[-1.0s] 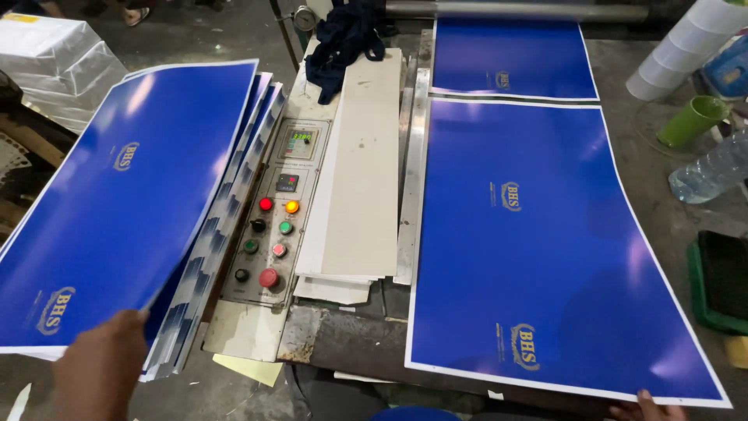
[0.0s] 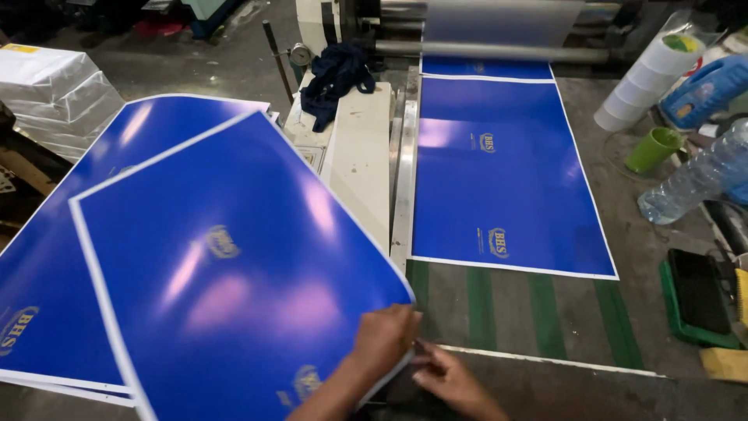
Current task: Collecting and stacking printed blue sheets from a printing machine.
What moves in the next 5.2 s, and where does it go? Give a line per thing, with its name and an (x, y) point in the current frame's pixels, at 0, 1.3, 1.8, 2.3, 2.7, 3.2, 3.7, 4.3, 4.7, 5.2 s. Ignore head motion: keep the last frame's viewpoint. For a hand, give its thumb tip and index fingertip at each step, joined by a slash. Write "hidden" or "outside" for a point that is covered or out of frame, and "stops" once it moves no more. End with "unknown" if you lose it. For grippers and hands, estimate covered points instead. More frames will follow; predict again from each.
blue BHS printed sheet: (240, 275) hidden (526, 254) (503, 203) (486, 86) stops
blue BHS printed sheet: (70, 210) (136, 212) (177, 228) (168, 245) (253, 268) (341, 267) (484, 245) (542, 275) (532, 248) (517, 194)
blue BHS printed sheet: hidden (62, 248) (62, 248) (62, 248) (62, 248) (62, 248) (62, 248) (137, 213) (145, 214) (130, 212)
left hand: (415, 317)/(405, 321) (104, 362)/(98, 373) (262, 312)/(254, 319) (290, 314)/(286, 311) (400, 327)/(397, 314) (362, 323)/(355, 300) (157, 365)/(115, 373) (51, 338)/(49, 352) (78, 350)/(68, 363) (66, 328)/(55, 347)

